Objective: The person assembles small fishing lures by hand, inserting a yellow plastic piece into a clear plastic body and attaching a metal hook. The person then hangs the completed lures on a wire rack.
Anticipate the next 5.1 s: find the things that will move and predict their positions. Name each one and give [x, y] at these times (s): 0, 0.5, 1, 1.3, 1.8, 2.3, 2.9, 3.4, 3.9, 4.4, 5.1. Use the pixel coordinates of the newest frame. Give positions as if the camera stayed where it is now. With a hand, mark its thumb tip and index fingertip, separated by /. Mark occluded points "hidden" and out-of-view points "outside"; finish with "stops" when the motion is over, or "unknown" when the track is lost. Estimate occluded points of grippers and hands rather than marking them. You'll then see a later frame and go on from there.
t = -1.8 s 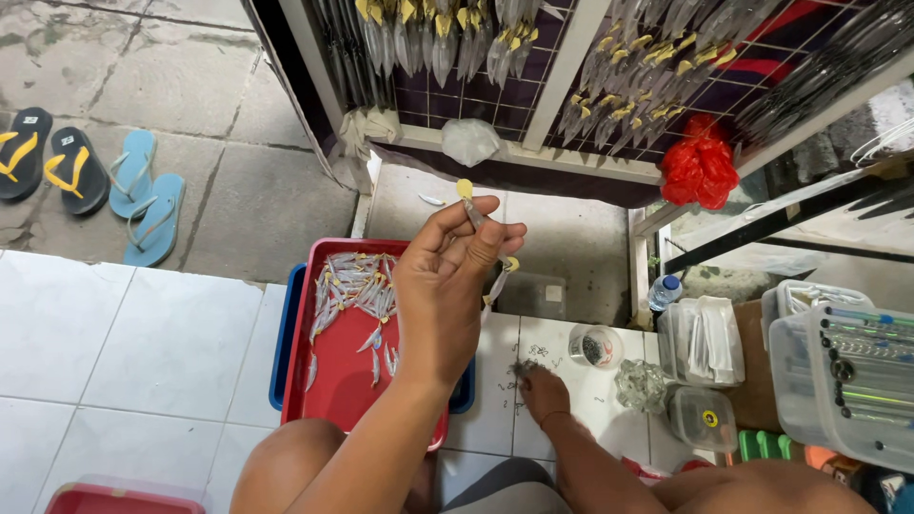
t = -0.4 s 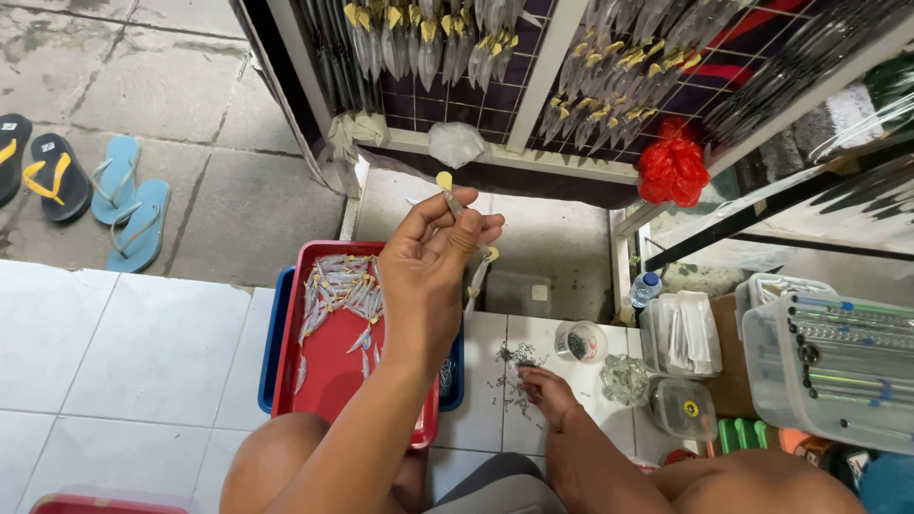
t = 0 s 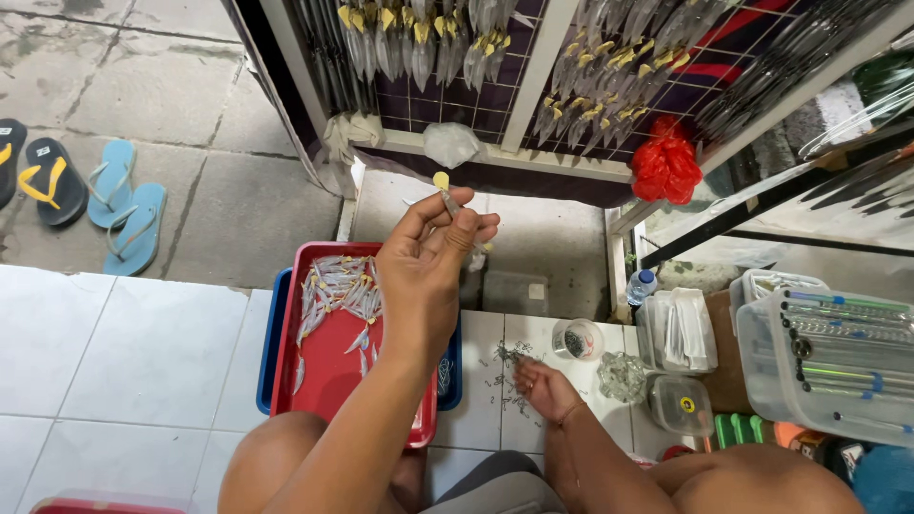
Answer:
chain of clear lures with yellow tips: [464, 236] [521, 234] [553, 255] [559, 263] [637, 266] [629, 279] [583, 292] [573, 299] hidden hidden hidden
clear lure with yellow tip: hidden hidden hidden hidden hidden [424, 293] [536, 253] [527, 251] [487, 225] [482, 223] [475, 220]
left hand: [471, 214]/[470, 196] [542, 248]/[525, 224] [569, 269]/[558, 247] [537, 248]/[508, 219] [408, 357]/[396, 360] [426, 290]/[435, 292] [554, 259]/[547, 244] [539, 248]/[541, 240] [502, 223]/[521, 225] [425, 215]/[446, 229] [473, 225]/[489, 232]
right hand: [525, 363]/[521, 361] [580, 219]/[588, 197] [581, 249]/[583, 235] [606, 240]/[606, 240] [671, 228]/[673, 221] [644, 235]/[648, 237] [606, 248]/[609, 245] [591, 259]/[602, 250] [494, 299]/[505, 298] [505, 382]/[513, 385] [544, 256]/[545, 235]

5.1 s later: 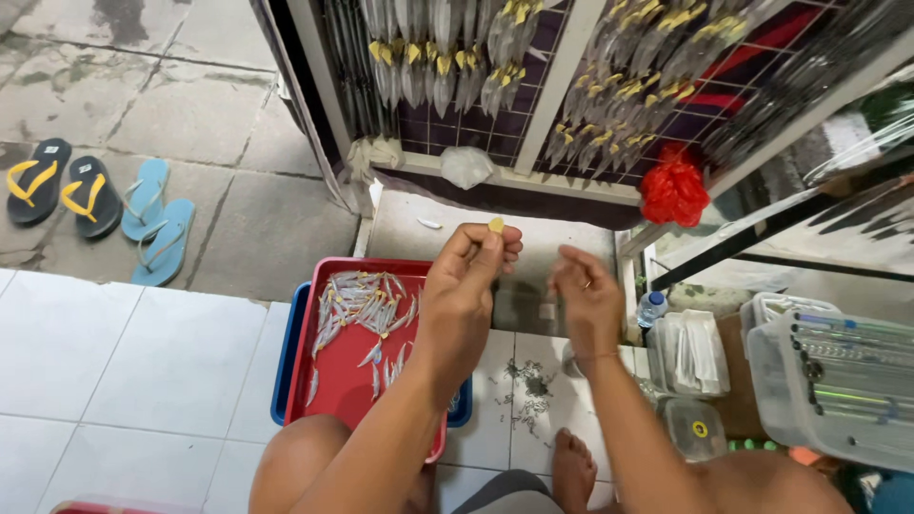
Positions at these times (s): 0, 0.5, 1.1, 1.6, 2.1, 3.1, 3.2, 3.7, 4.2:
chain of clear lures with yellow tips: hidden [569, 307] [576, 299] [581, 293] [615, 280] [609, 303] [609, 304] [588, 307] hidden
clear lure with yellow tip: [496, 233] [569, 270] [571, 277] [600, 274] [630, 268] [623, 282] [621, 284] [593, 302] hidden
clear lure with yellow tip: hidden hidden hidden hidden [410, 368] [526, 267] [555, 277] [542, 281] [526, 280]
left hand: [494, 236]/[508, 243] [576, 279]/[571, 269] [576, 282]/[571, 274] [414, 364]/[401, 370] [399, 380]/[394, 375] [560, 267]/[557, 257] [576, 280]/[572, 269] [571, 280]/[573, 271] [510, 248]/[550, 281]
right hand: [557, 272]/[559, 252] [600, 266]/[600, 251] [590, 279]/[583, 274] [624, 266]/[617, 259] [648, 256]/[642, 248] [642, 261]/[635, 254] [639, 264]/[631, 260] [605, 277]/[599, 273] [541, 303]/[536, 292]

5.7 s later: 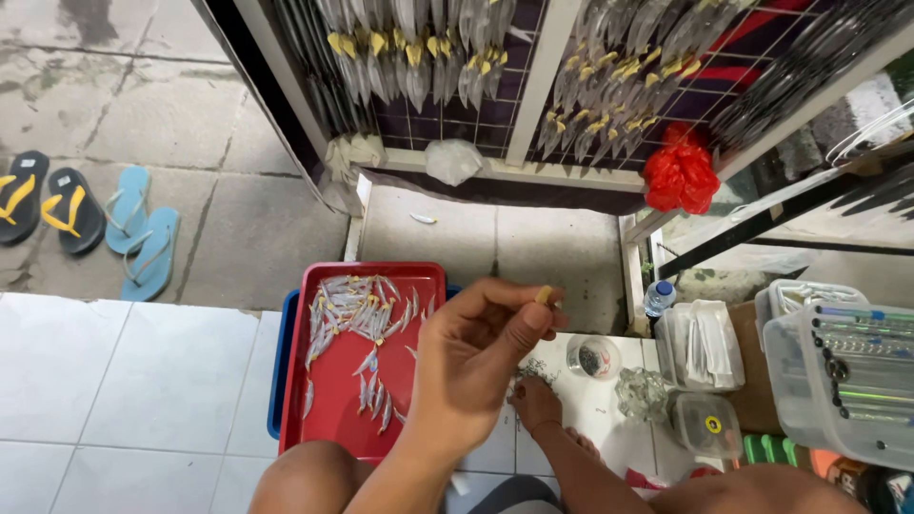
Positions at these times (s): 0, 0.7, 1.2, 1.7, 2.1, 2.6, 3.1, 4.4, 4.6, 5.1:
chain of clear lures with yellow tips: hidden [557, 323] [573, 347] [561, 343] [570, 329] [647, 320] [639, 315] [623, 332] stops
clear lure with yellow tip: [543, 298] [539, 281] [577, 303] [612, 305] [601, 303] [659, 303] [657, 298] [647, 315] [645, 316] [638, 317]
left hand: [547, 315]/[547, 303] [541, 297]/[541, 285] [579, 309]/[575, 297] [599, 313]/[601, 300] [613, 310]/[603, 275] [473, 386]/[471, 389] [469, 395]/[455, 392] [462, 371]/[460, 361] [463, 369]/[459, 361] [448, 376]/[445, 370]
right hand: [513, 396]/[518, 397] [566, 252]/[558, 242] [603, 306]/[598, 304] [609, 313]/[627, 309] [620, 290]/[617, 285] [678, 292]/[680, 280] [679, 292]/[679, 281] [665, 303]/[659, 290] [659, 302]/[658, 290] [652, 302]/[649, 288]

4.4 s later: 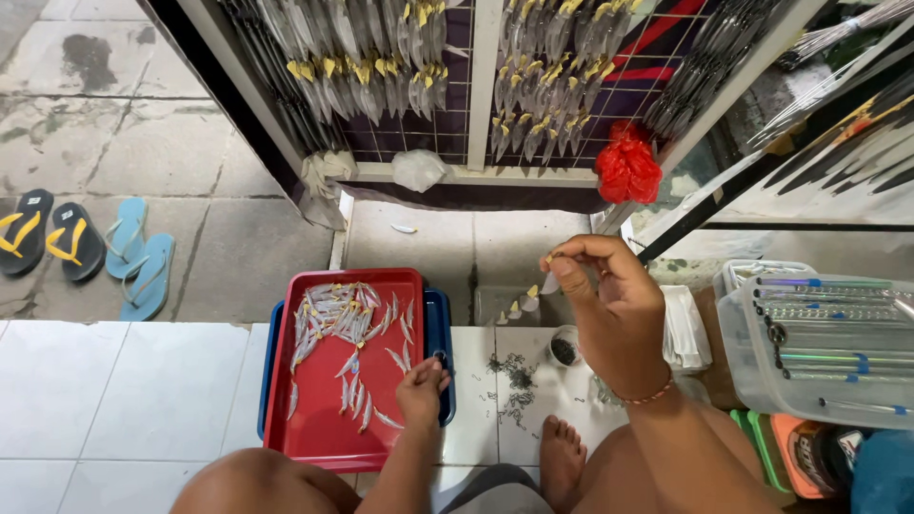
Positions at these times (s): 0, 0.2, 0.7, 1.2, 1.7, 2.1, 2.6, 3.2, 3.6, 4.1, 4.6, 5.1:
chain of clear lures with yellow tips: [531, 294] [534, 296] [529, 297] [531, 296] [537, 297] [533, 299] [522, 308] stops
clear lure with yellow tip: [550, 277] [551, 279] [544, 280] [549, 281] [550, 286] [543, 288] [535, 291] [525, 295] [521, 294] [531, 289] [527, 295] [524, 296]
thin wire hanging hook: hidden hidden hidden hidden hidden hidden hidden hidden hidden [464, 270] [502, 257] [516, 236]
left hand: [438, 367]/[436, 359] [438, 366]/[435, 358] [425, 374]/[423, 369] [437, 383]/[442, 387] [451, 395]/[437, 392] [453, 392]/[425, 370] [439, 396]/[432, 378] [429, 374]/[431, 379] [426, 382]/[433, 381] [462, 272]/[454, 255] [480, 242]/[477, 231] [491, 243]/[467, 207]
right hand: [561, 265]/[559, 255] [559, 266]/[560, 257] [553, 266]/[552, 256] [557, 266]/[559, 258] [560, 274]/[564, 267] [563, 283]/[562, 276] [548, 279]/[546, 274] [532, 281]/[525, 276] [521, 279]/[519, 273] [531, 270]/[525, 266] [527, 269]/[519, 258] [523, 273]/[512, 268]

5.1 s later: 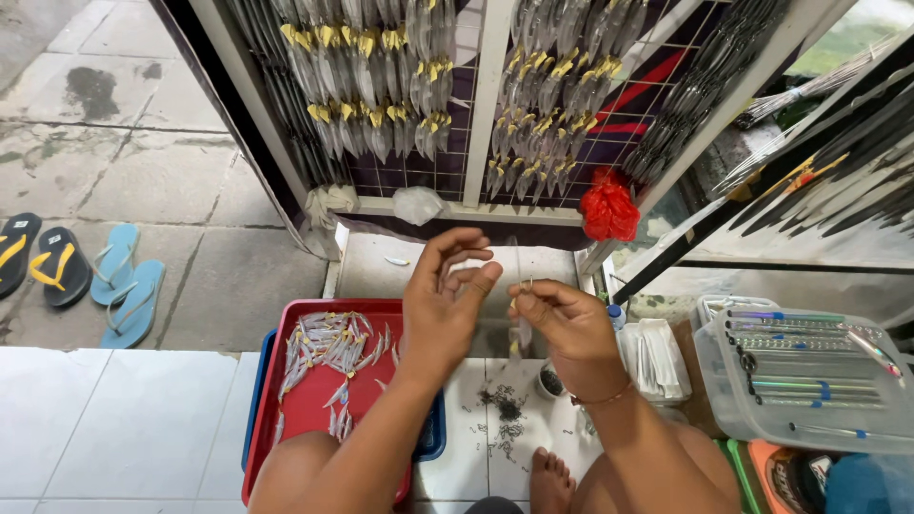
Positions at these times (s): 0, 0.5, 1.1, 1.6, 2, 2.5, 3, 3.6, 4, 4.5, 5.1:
chain of clear lures with yellow tips: [520, 333] [524, 334] [514, 179] outside [470, 35] [467, 40] [464, 45] [456, 46] [463, 45] [441, 107] [441, 107]
thin wire hanging hook: [517, 263] [540, 255] [532, 242] [521, 66] outside outside outside outside outside hidden hidden
left hand: [498, 266]/[476, 235] [528, 290]/[531, 283] [512, 268]/[515, 267] outside outside outside outside outside outside [381, 283]/[381, 301] [362, 426]/[361, 428]
right hand: [524, 296]/[513, 292] [531, 288]/[529, 276] [520, 279]/[512, 255] [537, 269]/[527, 252] [551, 260]/[540, 247] [559, 265]/[548, 249] [550, 269]/[541, 254] [549, 270]/[537, 256] [547, 271]/[532, 260] [533, 314]/[521, 301] [509, 376]/[498, 367]

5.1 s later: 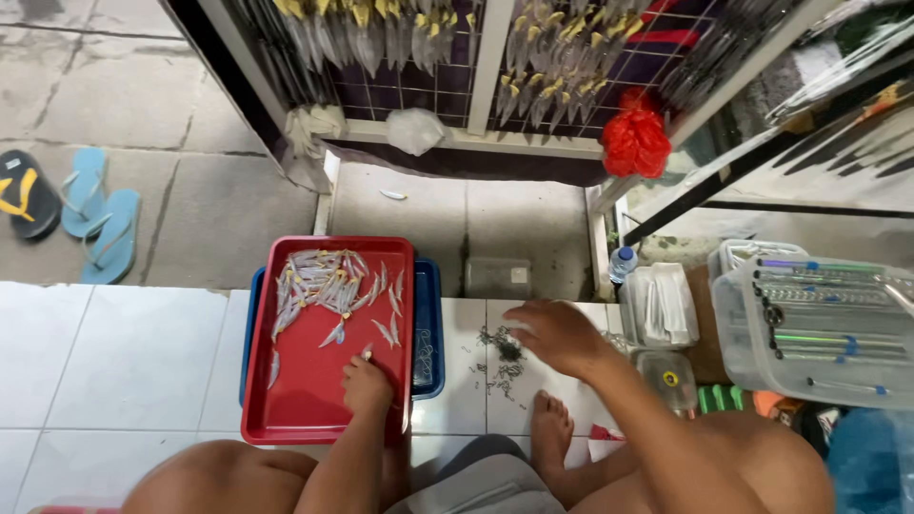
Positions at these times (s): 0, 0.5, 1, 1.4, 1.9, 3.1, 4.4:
clear lure with yellow tip: [366, 353] [388, 293] [398, 247] [426, 237] [489, 260] [517, 276] [352, 262]
clear lure with yellow tip: hidden [366, 297] [344, 244] [359, 283] [427, 292] [489, 292] [358, 229]
left hand: [363, 366]/[362, 368] [376, 292]/[378, 287] [367, 234]/[387, 239] [420, 250]/[414, 256] [476, 270]/[486, 262] [503, 287]/[520, 289] [375, 223]/[386, 216]
right hand: [518, 328]/[506, 317] [523, 402]/[525, 403] [512, 391]/[519, 392] [505, 393]/[506, 395] [515, 250]/[520, 236] [533, 267]/[534, 253] [476, 361]/[479, 355]

